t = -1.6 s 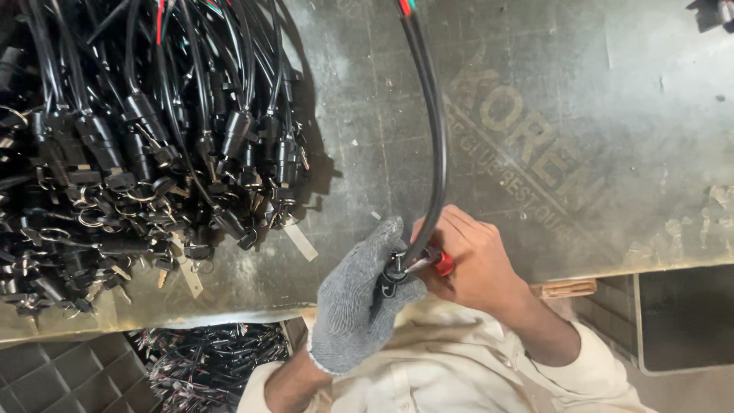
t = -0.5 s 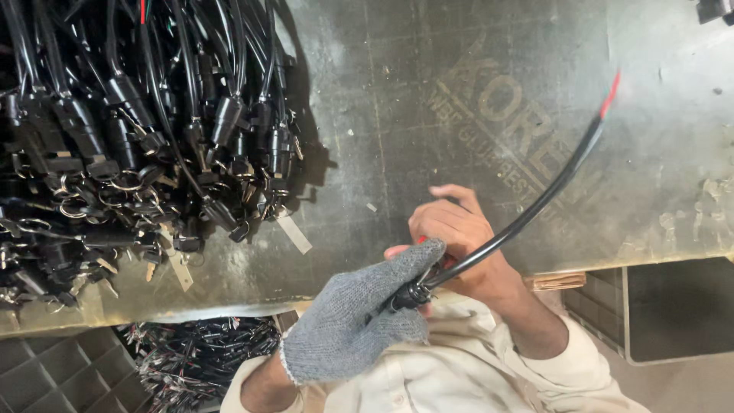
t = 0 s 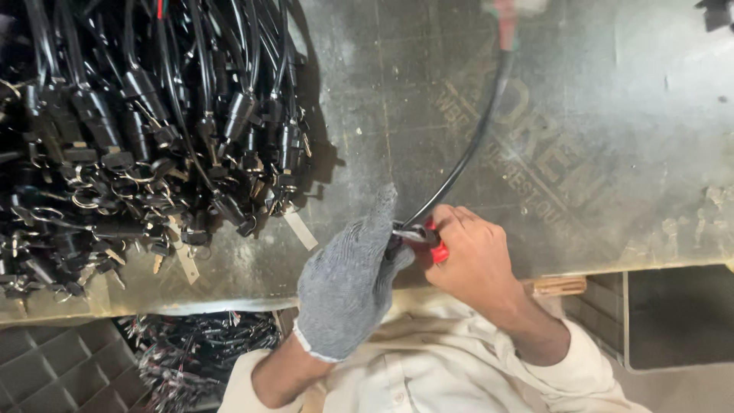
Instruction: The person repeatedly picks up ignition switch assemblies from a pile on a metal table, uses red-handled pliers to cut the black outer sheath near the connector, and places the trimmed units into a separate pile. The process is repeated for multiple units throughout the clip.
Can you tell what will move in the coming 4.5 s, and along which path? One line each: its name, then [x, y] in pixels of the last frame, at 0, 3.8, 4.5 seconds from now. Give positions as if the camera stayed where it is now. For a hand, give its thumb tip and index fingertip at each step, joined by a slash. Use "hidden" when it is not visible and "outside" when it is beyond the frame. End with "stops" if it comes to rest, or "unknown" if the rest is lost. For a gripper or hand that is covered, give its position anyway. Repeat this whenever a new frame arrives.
red-handled pliers: [434, 242] [484, 182] [484, 182]
left hand: [406, 254]/[395, 220] outside [436, 82]/outside
right hand: [420, 243]/[436, 226] outside outside

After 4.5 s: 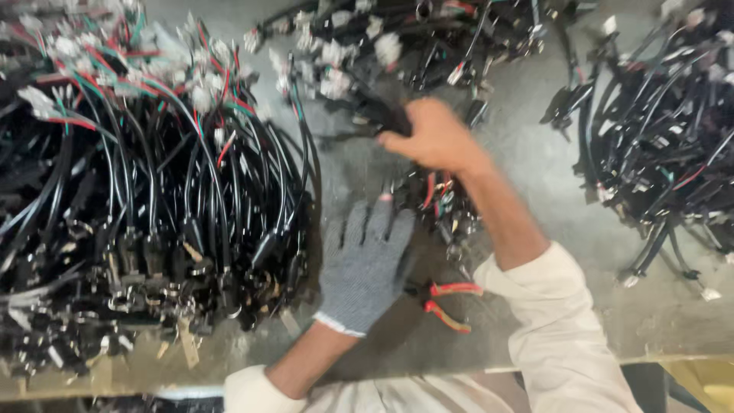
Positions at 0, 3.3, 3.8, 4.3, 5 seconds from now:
bunch of wired ignition switches: [401, 120] [407, 210] stops
bunch of wired ignition switches: hidden hidden hidden [540, 12] [420, 217]
left hand: [404, 248]/[397, 203] [328, 83]/[310, 51] [325, 80]/[307, 53] [325, 89]/[308, 60] [325, 82]/[308, 52]

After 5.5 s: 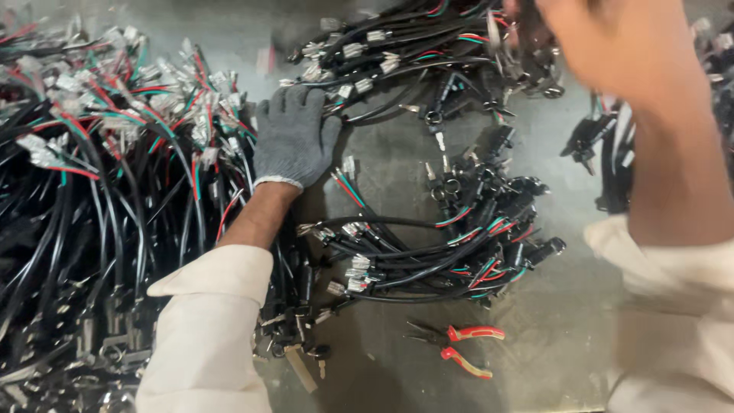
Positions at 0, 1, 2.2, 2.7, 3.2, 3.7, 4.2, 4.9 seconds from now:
ignition switch with black cable: hidden hidden hidden hidden hidden hidden [521, 282] outside
bunch of wired ignition switches: hidden [662, 109] [650, 133] [650, 133] [650, 133] [650, 133] [650, 133] hidden
large bunch of wired ignition switches: [436, 57] [436, 57] [440, 59] [452, 82] [444, 90] [444, 90] [444, 90] hidden
left hand: [339, 120]/[321, 91] [336, 122]/[318, 92] [356, 133]/[324, 72] [350, 132]/[326, 78] [348, 133]/[327, 81] [353, 137]/[331, 81] [409, 377]/[391, 318] outside

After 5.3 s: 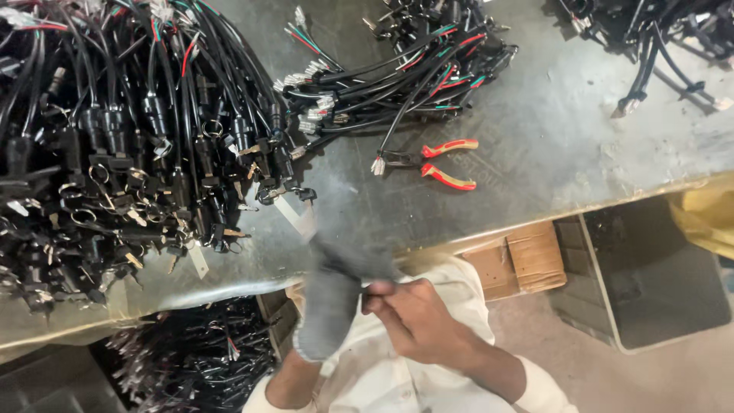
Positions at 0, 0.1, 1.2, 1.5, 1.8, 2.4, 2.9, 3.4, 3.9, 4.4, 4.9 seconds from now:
red-handled pliers: [432, 161] [432, 161] [432, 161] [432, 161] [432, 161] [432, 161] [432, 161] [432, 161] [464, 189] [409, 226] [409, 228]
ignition switch with black cable: [365, 289] [370, 279] [355, 222] [358, 243] [355, 257] [364, 241] [350, 280] [354, 183] [418, 197] [413, 201] [396, 194]
left hand: [341, 273]/[362, 266] [369, 282]/[379, 267] [374, 242]/[376, 227] [392, 251]/[379, 232] [397, 255]/[377, 215] [407, 260]/[410, 229] [400, 278]/[400, 260] [372, 227]/[375, 205] [378, 233]/[384, 222] [374, 240]/[377, 215] [397, 252]/[368, 208]
right hand: [379, 304]/[376, 300] [386, 293]/[387, 288] [391, 260]/[399, 224] [416, 248]/[409, 224] [416, 251]/[404, 229] [411, 263]/[402, 256] [404, 297]/[383, 289] [389, 242]/[406, 197] [427, 215]/[430, 202] [393, 220]/[406, 208] [402, 240]/[402, 215]

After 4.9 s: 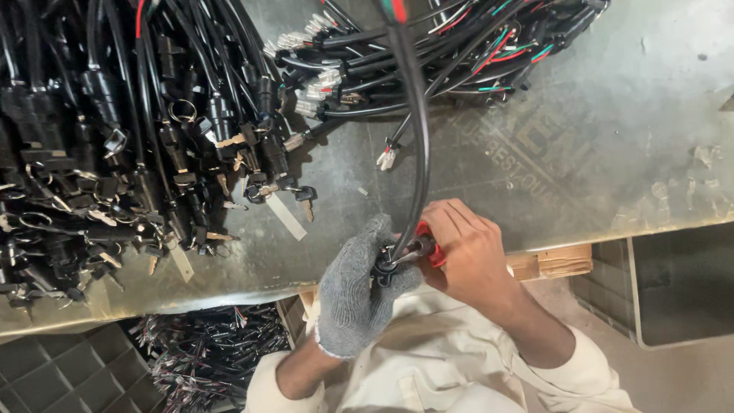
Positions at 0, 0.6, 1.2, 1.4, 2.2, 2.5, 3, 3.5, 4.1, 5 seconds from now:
red-handled pliers: [430, 247] [436, 257] [435, 253] [427, 245] [463, 181] stops
ignition switch with black cable: [417, 204] [457, 202] [469, 233] [444, 193] hidden hidden hidden hidden hidden hidden
ignition switch with black cable: hidden hidden hidden hidden [614, 35] [558, 217] [394, 272] [470, 302] [396, 198] [371, 203]
left hand: [414, 274]/[381, 221] [382, 267]/[388, 231] [422, 307]/[416, 237] [390, 265]/[382, 214] [415, 226]/[391, 173] [454, 235]/[458, 211] [340, 237]/[363, 214] [513, 351]/[519, 324] [385, 253]/[398, 241] [409, 247]/[388, 207]
right hand: [420, 254]/[423, 227] [425, 258]/[436, 245] [397, 251]/[425, 237] [420, 247]/[430, 227] [613, 2]/[592, 10] [620, 222]/[560, 234] [414, 286]/[417, 261] [583, 333]/[515, 317] [430, 224]/[409, 208] [431, 248]/[419, 228]

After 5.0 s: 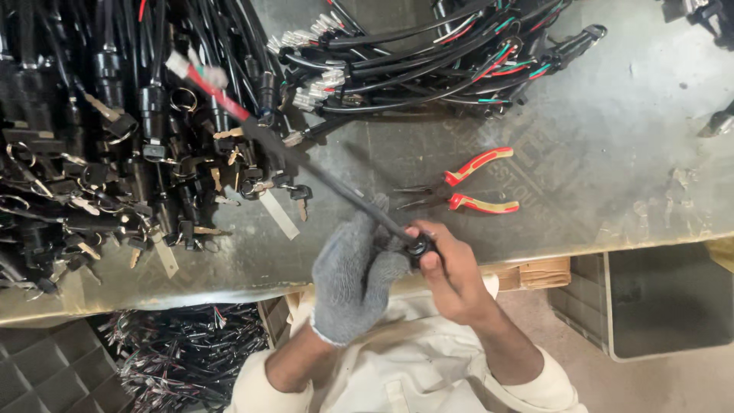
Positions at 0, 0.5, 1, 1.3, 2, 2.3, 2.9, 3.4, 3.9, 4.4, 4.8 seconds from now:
red-handled pliers: [458, 189] [458, 189] [458, 189] [458, 189] [426, 234] [425, 243] [429, 258] [419, 268] [423, 256] [446, 191] [446, 187]
ignition switch with black cable: [367, 208] [349, 234] [388, 191] [339, 173] [445, 217] [436, 220] [438, 216] [444, 205] [451, 234] [135, 98] hidden
left hand: [403, 253]/[385, 212] [410, 278]/[415, 246] [395, 251]/[404, 227] [354, 233]/[367, 212] [386, 285]/[380, 227] [386, 290]/[376, 218] [394, 274]/[376, 231] [370, 270]/[383, 230] [398, 305]/[393, 238] [169, 173]/[100, 128] [406, 210]/[386, 150]
right hand: [423, 255]/[412, 235] [406, 266]/[416, 268] [404, 260]/[401, 229] [390, 259]/[419, 185] [418, 248]/[415, 220] [400, 238]/[424, 229] [417, 254]/[428, 241] [405, 275]/[417, 250] [401, 263]/[410, 242] [441, 156]/[453, 110] outside

